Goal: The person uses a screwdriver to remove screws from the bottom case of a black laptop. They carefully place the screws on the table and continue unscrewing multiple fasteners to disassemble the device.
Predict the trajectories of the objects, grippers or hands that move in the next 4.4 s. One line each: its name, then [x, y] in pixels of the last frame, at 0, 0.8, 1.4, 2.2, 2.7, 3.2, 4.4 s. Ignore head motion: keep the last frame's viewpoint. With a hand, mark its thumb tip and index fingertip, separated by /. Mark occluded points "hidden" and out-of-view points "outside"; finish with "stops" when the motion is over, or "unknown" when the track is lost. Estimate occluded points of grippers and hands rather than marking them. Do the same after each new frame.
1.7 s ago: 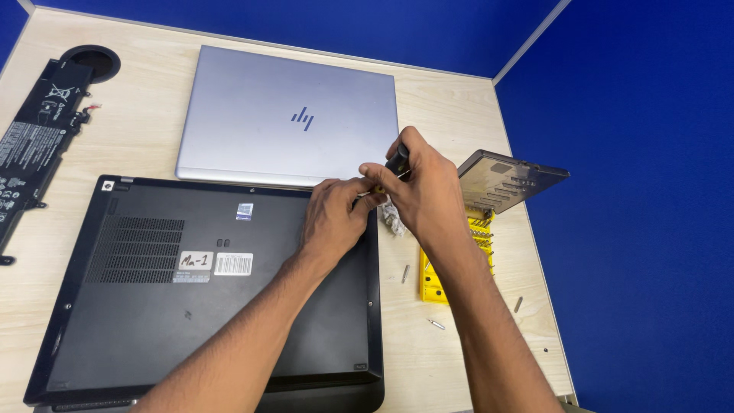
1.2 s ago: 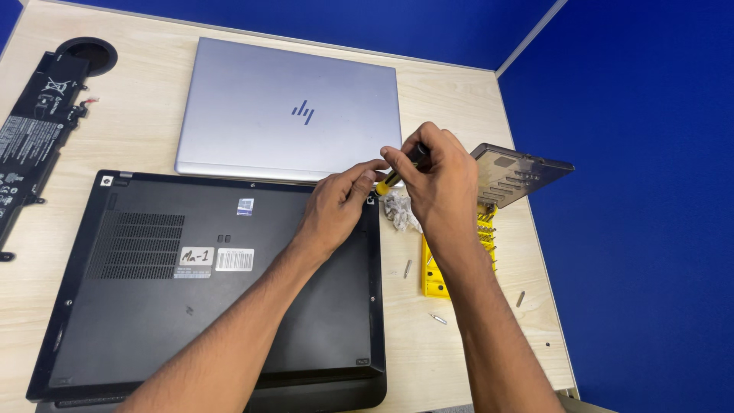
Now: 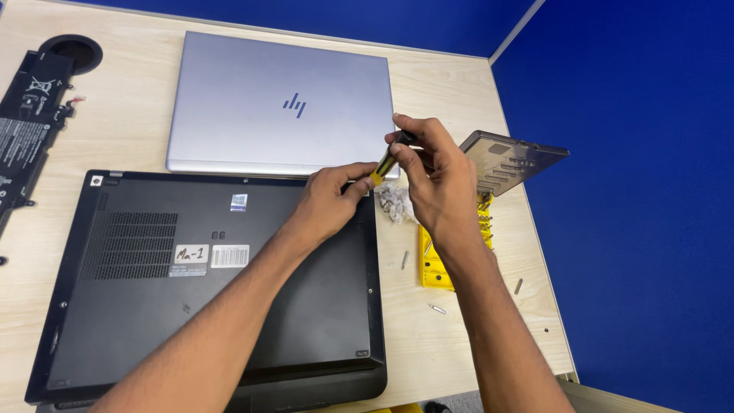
left hand: [371, 181]/[379, 166] [371, 167]/[380, 156] [375, 165]/[382, 151] [391, 177]/[385, 154] [394, 180]/[388, 155] [375, 178]/[379, 159] [383, 174]/[381, 159]
right hand: [394, 148]/[396, 124] [392, 136]/[389, 109] [391, 131]/[391, 107] [397, 131]/[408, 133] [399, 133]/[417, 139] [388, 134]/[402, 136] [395, 129]/[423, 139]

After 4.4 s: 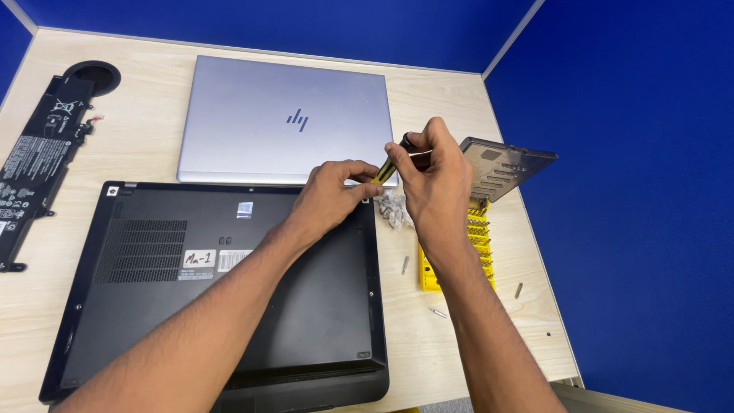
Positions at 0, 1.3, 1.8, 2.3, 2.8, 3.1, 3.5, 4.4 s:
right hand: [390, 145]/[417, 154] [387, 141]/[413, 151] [384, 142]/[409, 146] [383, 135]/[404, 150] [384, 138]/[404, 145] [387, 139]/[401, 140] [384, 136]/[401, 141] [379, 149]/[402, 148]

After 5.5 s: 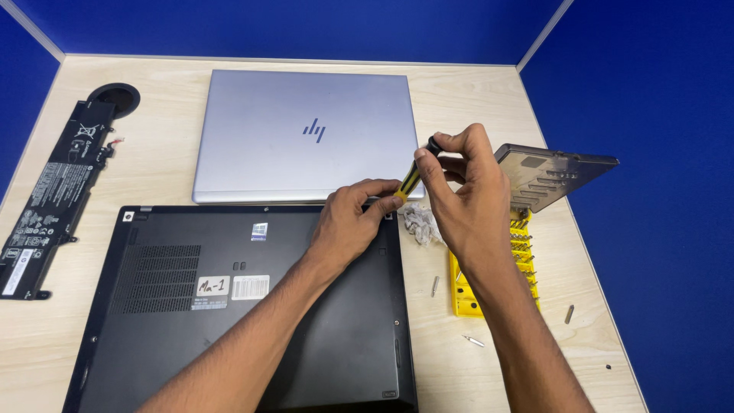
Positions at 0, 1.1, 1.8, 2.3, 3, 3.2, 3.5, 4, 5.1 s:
black and yellow screwdriver: [413, 176] [416, 184] [411, 182] [411, 182] [407, 173] [407, 181] [411, 182] [421, 187] [444, 176]
left hand: [399, 200]/[397, 188] [408, 208]/[406, 195] [405, 203]/[405, 192] [410, 207]/[408, 190] [399, 202]/[404, 196] [400, 204]/[404, 194] [403, 202]/[406, 192] [365, 177]/[385, 177] [366, 198]/[387, 179]
right hand: [422, 153]/[440, 153] [409, 159]/[446, 167] [406, 156]/[438, 160] [405, 156]/[433, 165] [391, 163]/[422, 154] [406, 164]/[423, 158] [408, 160]/[436, 162] [425, 159]/[454, 171] [463, 147]/[493, 149]

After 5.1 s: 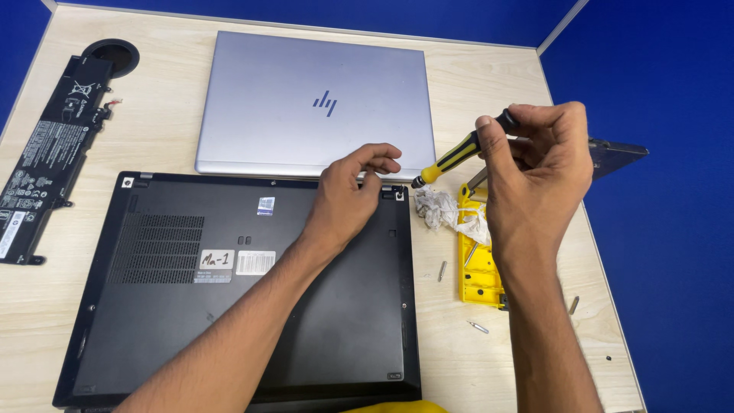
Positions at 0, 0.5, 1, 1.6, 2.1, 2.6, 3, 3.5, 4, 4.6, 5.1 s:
black and yellow screwdriver: [461, 151] [474, 151] [477, 151] [481, 136] [463, 142] [446, 146] [461, 153] [443, 162] stops
left hand: [376, 174]/[397, 153] [396, 168]/[400, 168] [385, 163]/[399, 145] [396, 171]/[408, 161] [393, 175]/[402, 167] [391, 173]/[401, 161] [382, 160]/[393, 153] stops
right hand: [484, 120]/[516, 124] [502, 118]/[529, 122] [511, 118]/[536, 113] [531, 110]/[557, 107] [499, 110]/[524, 109] [462, 121]/[497, 114] [476, 125]/[512, 111] [454, 142]/[483, 129] [453, 143]/[480, 127] stops

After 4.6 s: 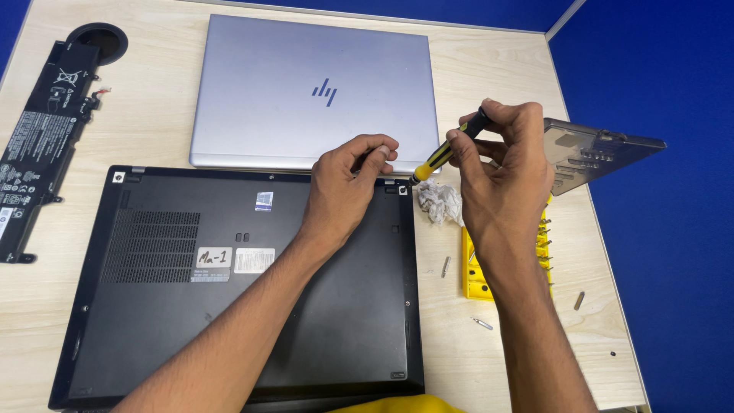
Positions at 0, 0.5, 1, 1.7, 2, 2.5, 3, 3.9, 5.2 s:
black and yellow screwdriver: [444, 151] [444, 151] [441, 152] [429, 144] [429, 153] stops
left hand: [382, 152]/[396, 149] [384, 152]/[398, 150] [382, 154]/[397, 150] [415, 166]/[419, 148] [423, 179]/[416, 164] [416, 174]/[418, 165] [416, 171]/[417, 164] [419, 181]/[411, 169] [413, 172]/[420, 157]
right hand: [453, 132]/[481, 117] [453, 131]/[481, 115] [451, 133]/[477, 117] [439, 135]/[455, 122] [422, 133]/[457, 133] [428, 129]/[454, 128] [434, 126]/[456, 123] [426, 132]/[462, 133] [425, 124]/[452, 125]

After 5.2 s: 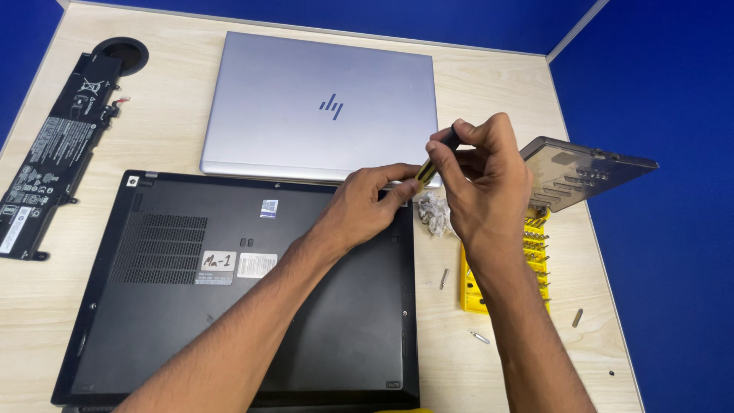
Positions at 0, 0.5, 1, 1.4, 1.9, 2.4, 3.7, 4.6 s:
left hand: [418, 185]/[425, 171] [425, 191]/[425, 172] [424, 187]/[426, 161] [418, 180]/[427, 168] [418, 179]/[428, 170] [420, 184]/[422, 171] [414, 183]/[422, 174] [433, 196]/[427, 159]

